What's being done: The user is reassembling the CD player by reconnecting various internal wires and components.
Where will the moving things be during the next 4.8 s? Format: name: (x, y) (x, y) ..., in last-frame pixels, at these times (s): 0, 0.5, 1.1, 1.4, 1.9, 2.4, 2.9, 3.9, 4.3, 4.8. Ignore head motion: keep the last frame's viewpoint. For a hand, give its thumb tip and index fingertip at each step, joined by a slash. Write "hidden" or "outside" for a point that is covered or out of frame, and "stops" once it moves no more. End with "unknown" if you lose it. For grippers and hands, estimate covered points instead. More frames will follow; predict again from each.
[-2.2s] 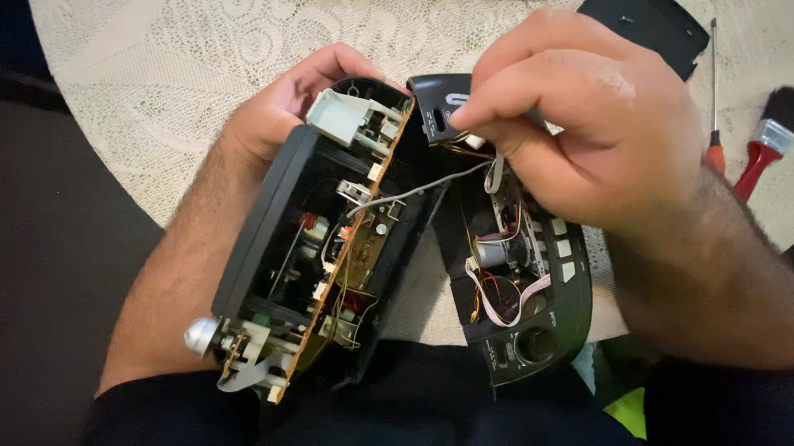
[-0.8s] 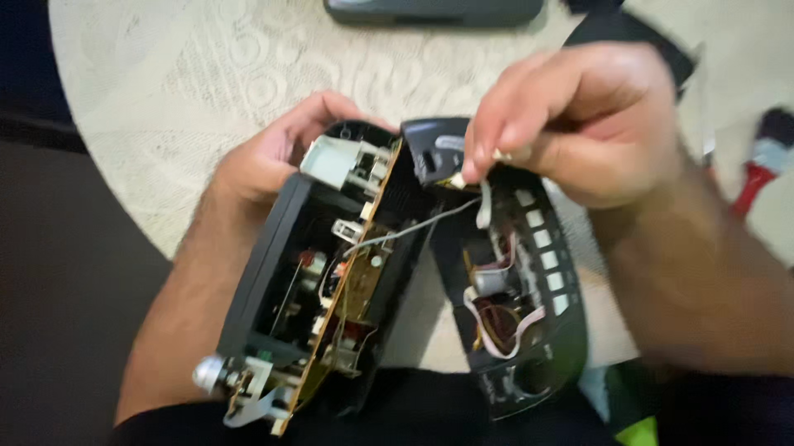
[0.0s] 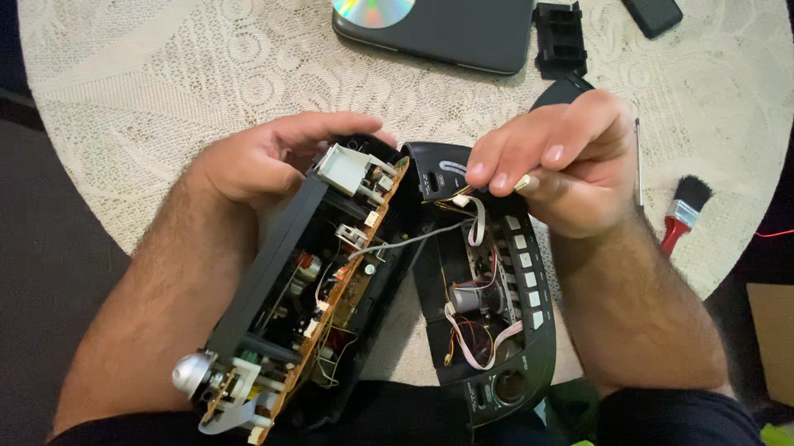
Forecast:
black CD player cover with buttons: (490, 285) (492, 282) (496, 278) (495, 276) (492, 276) (495, 279) (489, 281) (482, 267) stops
orange and yellow wire bundle with white plug: (502, 186) (458, 200) (482, 207) (486, 209) (487, 205) (479, 182) (471, 175) (490, 204) stops
left hand: (315, 189)/(374, 127) (294, 182)/(348, 160) (319, 201)/(347, 166) (316, 197)/(348, 168) (321, 196)/(348, 160) (317, 198)/(344, 161) (303, 195)/(344, 163) (287, 199)/(329, 155) (292, 197)/(331, 158) (296, 197)/(331, 156)
right hand: (523, 183)/(552, 161) (481, 187)/(480, 201) (493, 215)/(491, 234) (494, 210)/(499, 235) (490, 207)/(499, 225) (508, 183)/(479, 184) (467, 199)/(466, 197) (587, 310)/(554, 279) (493, 313)/(494, 316) (488, 298)/(486, 295)

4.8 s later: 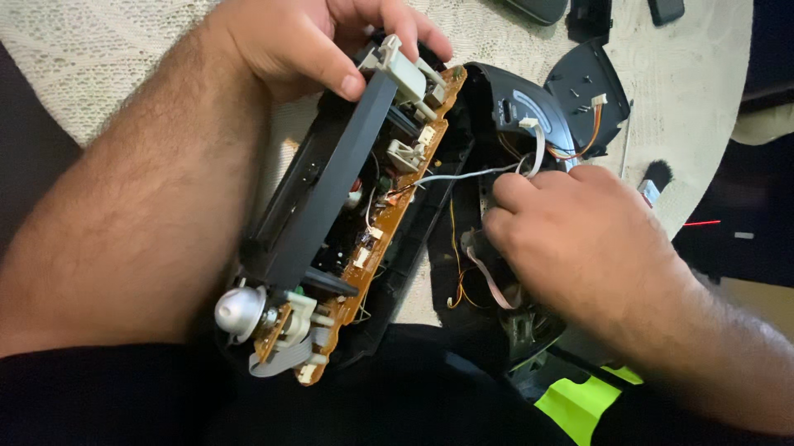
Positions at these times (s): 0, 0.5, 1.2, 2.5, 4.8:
long white ribbon cable: (502, 300) (484, 263) (533, 293) (525, 294) (522, 285)
left hand: (361, 97)/(408, 56) (358, 88)/(409, 56) (376, 94)/(423, 53) (384, 99)/(431, 66) outside
right hand: (521, 243)/(517, 240) (536, 291)/(484, 294) (539, 297)/(564, 252) (551, 335)/(633, 328) (519, 308)/(524, 297)

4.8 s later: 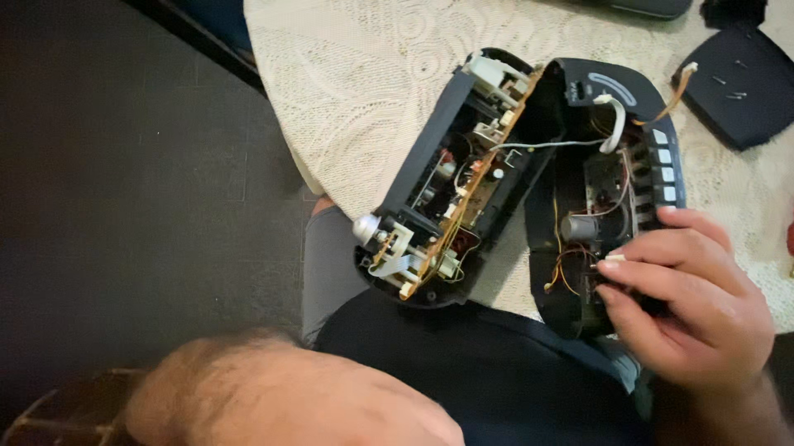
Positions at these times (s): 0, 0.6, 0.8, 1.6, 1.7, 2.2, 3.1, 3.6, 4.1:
CD player main body with circuit board: (457, 180) (457, 180) (457, 180) (457, 180) (457, 180) (457, 180) (381, 157) (416, 130) (484, 136)
black CD player cover with buttons: (610, 198) (613, 198) (618, 198) (606, 172) (606, 172) (606, 172) (600, 193) (608, 186) (615, 188)
long white ribbon cable: (608, 260) (614, 265) (617, 270) hidden hidden hidden (622, 250) stops
thin yellow and red wires with white plug: (558, 266) (558, 266) (558, 266) (548, 283) (547, 285) (549, 251) (696, 308) (614, 307) (543, 300)
left hand: outside (366, 382)/(396, 415) (355, 401)/(363, 425) (358, 159)/(374, 147) (363, 160)/(377, 148) (365, 168)/(382, 157) (369, 189)/(390, 164) (355, 202)/(397, 169) (365, 191)/(398, 164)
right hand: (605, 284)/(608, 271) (624, 280)/(625, 274) (624, 310)/(635, 283) (575, 275)/(535, 255) (576, 278)/(542, 254) (569, 252)/(561, 247) (646, 290)/(655, 283) (594, 290)/(583, 276) (555, 291)/(550, 292)

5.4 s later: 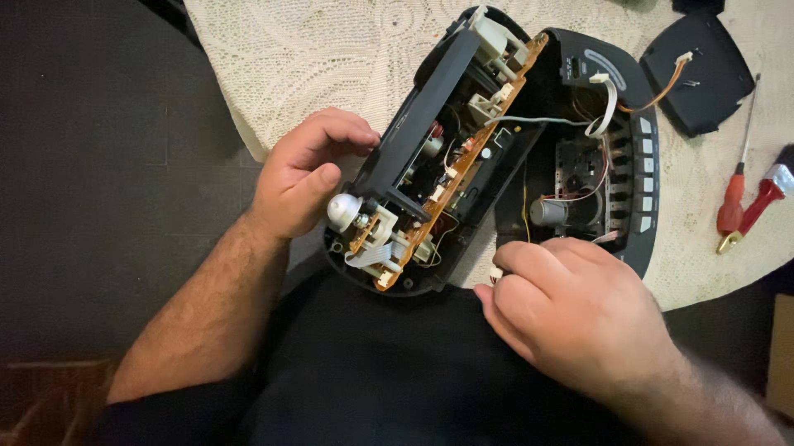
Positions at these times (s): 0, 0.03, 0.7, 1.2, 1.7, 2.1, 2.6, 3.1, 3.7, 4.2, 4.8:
thin yellow and red wires with white plug: (499, 273) (499, 272) hidden hidden hidden hidden hidden (518, 237) stops
left hand: (333, 170)/(368, 142) (333, 171)/(368, 142) (334, 169)/(368, 144) (327, 197)/(372, 147) (325, 188)/(371, 148) (324, 194)/(370, 146) (326, 190)/(368, 144) (340, 181)/(378, 146) (345, 177)/(377, 144) (344, 180)/(376, 144) (340, 186)/(377, 146)
right hand: (474, 290)/(524, 303) (476, 290)/(525, 304) (442, 338)/(447, 257) (427, 329)/(443, 238) (435, 313)/(463, 258) (437, 318)/(461, 265) (447, 312)/(464, 228) (639, 138)/(647, 65) (630, 179)/(674, 70) (655, 195)/(668, 100) (584, 197)/(623, 144)

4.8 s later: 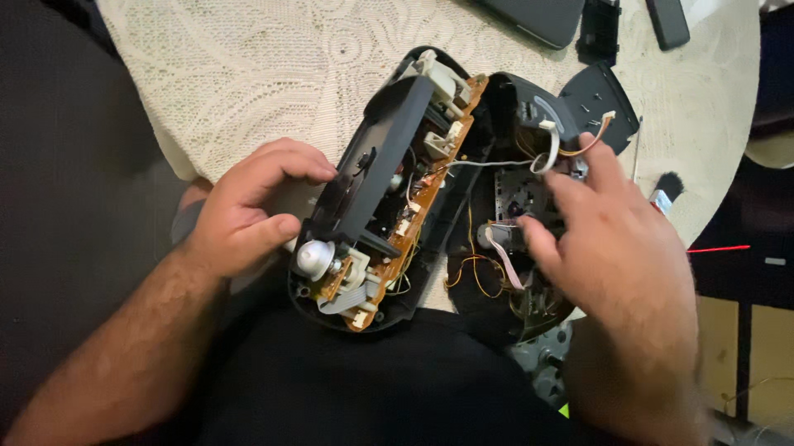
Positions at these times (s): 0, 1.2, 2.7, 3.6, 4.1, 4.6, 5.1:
CD player main body with circuit board: (395, 196) (401, 201) (406, 218) (401, 229) (404, 230) (409, 230) (413, 231)
black CD player cover with buttons: (521, 204) (534, 212) (545, 126) stops
left hand: (294, 224)/(329, 178) (368, 220)/(378, 117) (369, 254)/(375, 146) (358, 315)/(398, 164) (358, 321)/(397, 167) (362, 320)/(400, 166) (365, 320)/(403, 168)
right hand: (521, 225)/(549, 179) (560, 232)/(549, 177) (467, 215)/(443, 194) (441, 228)/(462, 196) (439, 222)/(454, 204) (442, 223)/(463, 214) (441, 219)/(461, 211)

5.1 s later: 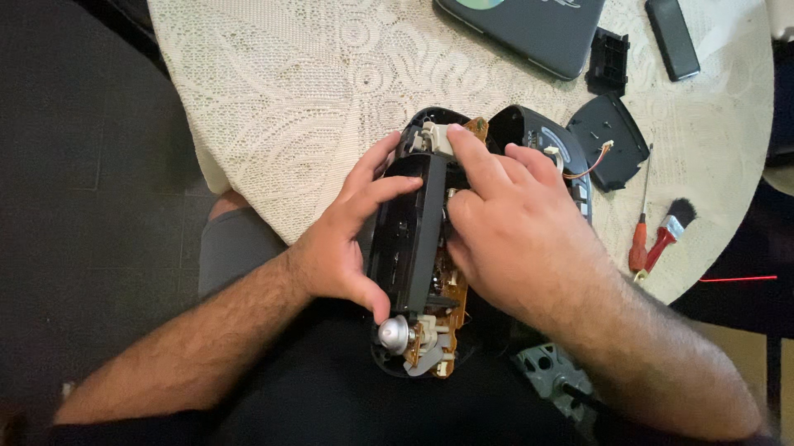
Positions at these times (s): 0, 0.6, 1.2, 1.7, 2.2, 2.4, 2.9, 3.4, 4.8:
CD player main body with circuit board: (424, 242) (433, 243) (450, 239) (450, 238) (471, 233) (462, 229) (457, 235) (455, 241) (430, 239)
black CD player cover with buttons: (552, 149) (541, 232) (553, 232) (562, 234) (564, 227) (568, 228) (565, 228) (546, 224) (538, 209)
gray cable with white plug: hidden (552, 189) (578, 190) (574, 201) (561, 208) (562, 206) (573, 211) (553, 216) (525, 218)
left hand: (377, 322)/(417, 184) (378, 318)/(419, 185) (378, 319)/(417, 182) (370, 295)/(408, 174) (445, 214)/(456, 111) (429, 207)/(446, 111) (403, 219)/(444, 119) (419, 234)/(440, 116) (437, 269)/(454, 137)
right hand: (452, 232)/(471, 225) (568, 199)/(566, 185) (699, 186)/(687, 177) (668, 215)/(665, 201) (597, 258)/(590, 242) (587, 261)/(583, 244) (572, 253)/(573, 250) (572, 260)/(557, 250) (546, 282)/(536, 263)

